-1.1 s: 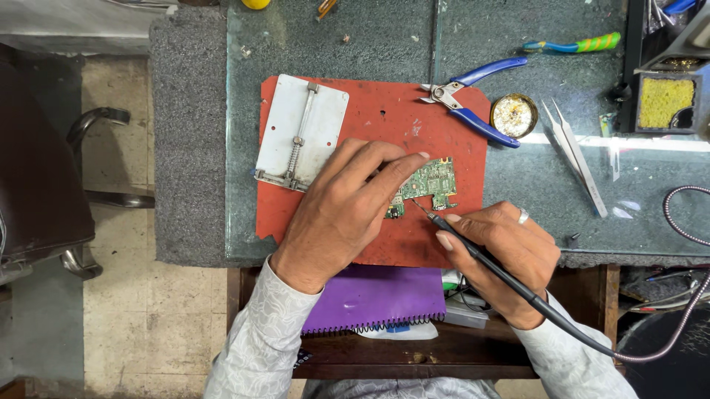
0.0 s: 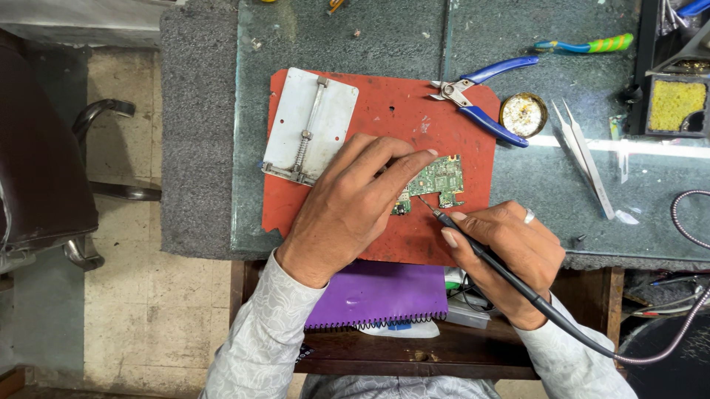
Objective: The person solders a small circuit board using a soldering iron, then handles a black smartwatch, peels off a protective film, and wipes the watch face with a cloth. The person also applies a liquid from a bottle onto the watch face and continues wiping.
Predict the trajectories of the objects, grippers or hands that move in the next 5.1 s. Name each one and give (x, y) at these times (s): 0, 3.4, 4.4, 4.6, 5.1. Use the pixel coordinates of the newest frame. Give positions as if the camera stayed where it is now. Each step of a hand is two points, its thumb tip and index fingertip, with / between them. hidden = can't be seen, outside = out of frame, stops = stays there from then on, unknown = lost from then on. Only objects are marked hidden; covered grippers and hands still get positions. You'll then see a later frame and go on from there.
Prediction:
black soldering iron: (493, 262) hidden outside outside outside
black smartwatch: hidden outside (422, 121) (413, 123) (485, 226)
left hand: (399, 184)/(430, 151) outside (376, 88)/(437, 82) (381, 101)/(432, 88) (464, 209)/(475, 186)
right hand: (445, 228)/(460, 221) (592, 234)/(592, 225) outside outside (513, 232)/(516, 205)

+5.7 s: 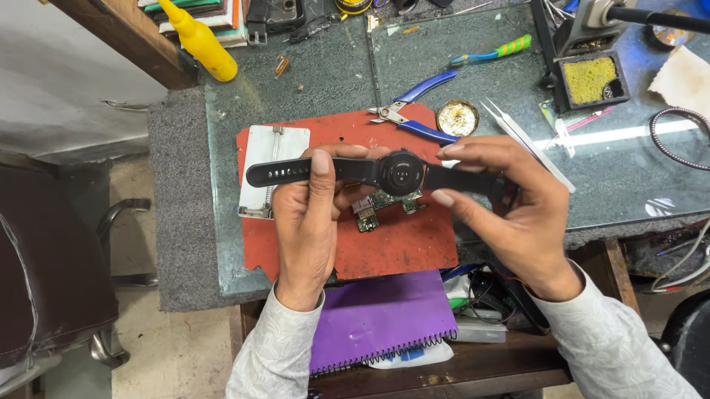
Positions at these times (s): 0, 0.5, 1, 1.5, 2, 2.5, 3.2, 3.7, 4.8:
black smartwatch: (401, 174) (399, 188) (405, 198) (404, 199) (400, 200) (397, 201) (395, 204) (390, 212) (469, 227)
left hand: (320, 159)/(361, 152) (321, 163)/(362, 161) (365, 178)/(373, 169) (366, 178)/(376, 164) (360, 177)/(373, 164) (359, 179)/(373, 170) (418, 222)/(401, 186) (356, 181)/(378, 227) (263, 169)/(360, 152)
right hand: (443, 196)/(453, 159) (428, 208)/(441, 188) (441, 205)/(425, 204) (440, 207)/(422, 205) (434, 207)/(419, 204) (431, 208)/(417, 203) (427, 213)/(418, 205) (427, 221)/(412, 218) (497, 253)/(483, 238)

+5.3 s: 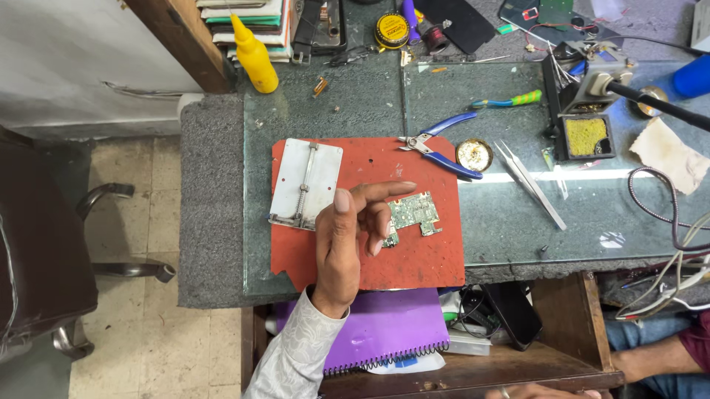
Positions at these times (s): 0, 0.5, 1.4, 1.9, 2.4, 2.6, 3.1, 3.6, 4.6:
black smartwatch: hidden hidden hidden (471, 276) (457, 276) (462, 279) (457, 271) (500, 279) (514, 212)
left hand: (338, 196)/(408, 191) (363, 192)/(422, 192) (683, 307)/(571, 280) (549, 296)/(536, 267) (517, 355)/(519, 264) (523, 356)/(526, 268) (478, 281)/(528, 271) (517, 230)/(520, 227) (496, 241)/(501, 176)

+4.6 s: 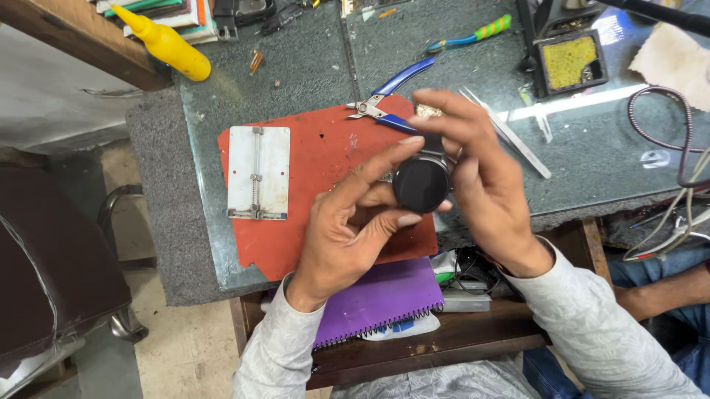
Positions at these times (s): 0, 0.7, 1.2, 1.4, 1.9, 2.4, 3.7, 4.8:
black smartwatch: (420, 184) (393, 177) (311, 169) (317, 177) (304, 193) (292, 200) (345, 199) (351, 184)
small green circuit board: hidden hidden (381, 190) (381, 187) (407, 73) (407, 56) stops
left hand: (414, 214)/(408, 144) (389, 201)/(361, 146) (338, 195)/(291, 145) (338, 208)/(301, 142) (333, 222)/(302, 150) (259, 174)/(330, 157) (295, 197)/(365, 188) (320, 187)/(359, 169)
right hand: (465, 167)/(426, 127) (407, 207)/(399, 140) (378, 218)/(356, 171) (383, 223)/(358, 161) (389, 117)/(406, 44) (356, 234)/(368, 192) (370, 214)/(378, 193) (370, 195)/(389, 179)

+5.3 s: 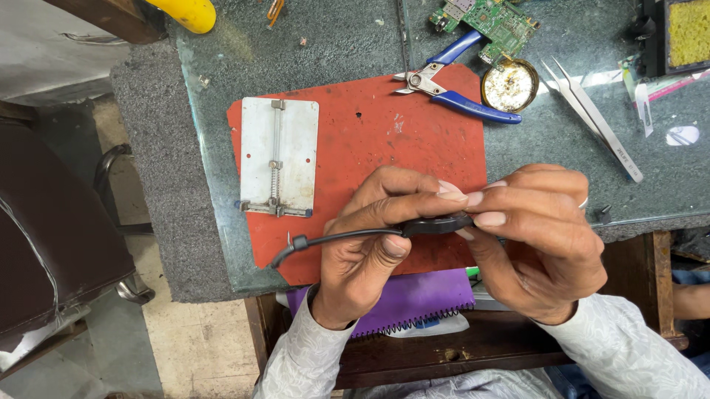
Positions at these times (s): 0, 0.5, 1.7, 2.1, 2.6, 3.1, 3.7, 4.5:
black smartwatch: (436, 224) (441, 230) (445, 215) (446, 213) (447, 219) (446, 225) (447, 227) (452, 217)
left hand: (402, 238)/(446, 209) (409, 242)/(456, 215) (421, 243)/(447, 173) (418, 239)/(441, 153) (407, 228)/(446, 185) (403, 229)/(453, 208) (401, 234)/(452, 218) (436, 237)/(451, 203)
right hand: (456, 217)/(498, 219) (462, 211)/(506, 218) (481, 209)/(512, 226) (478, 206)/(503, 228) (470, 221)/(491, 237) (466, 227)/(487, 241) (460, 230)/(486, 242) (447, 214)/(491, 219)

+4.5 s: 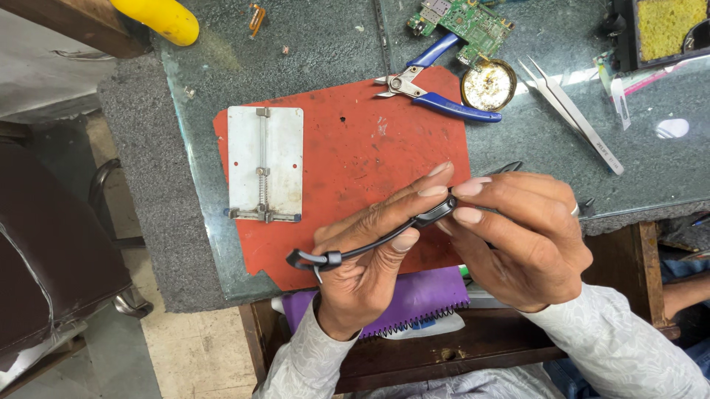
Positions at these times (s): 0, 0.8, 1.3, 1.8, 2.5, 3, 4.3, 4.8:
black smartwatch: (434, 212) (434, 210) (436, 208) (435, 206) (439, 206) (437, 207) (390, 207) (379, 226)
left hand: (418, 232)/(431, 198) (420, 233)/(431, 201) (421, 232)/(432, 201) (421, 232)/(431, 201) (428, 236)/(434, 204) (428, 236)/(435, 202) (369, 202)/(316, 148) (356, 220)/(243, 160)
right hand: (431, 210)/(471, 212) (436, 214)/(469, 205) (437, 210)/(476, 209) (436, 205)/(465, 203) (449, 211)/(464, 208) (445, 210)/(463, 203) (456, 183)/(475, 155) outside

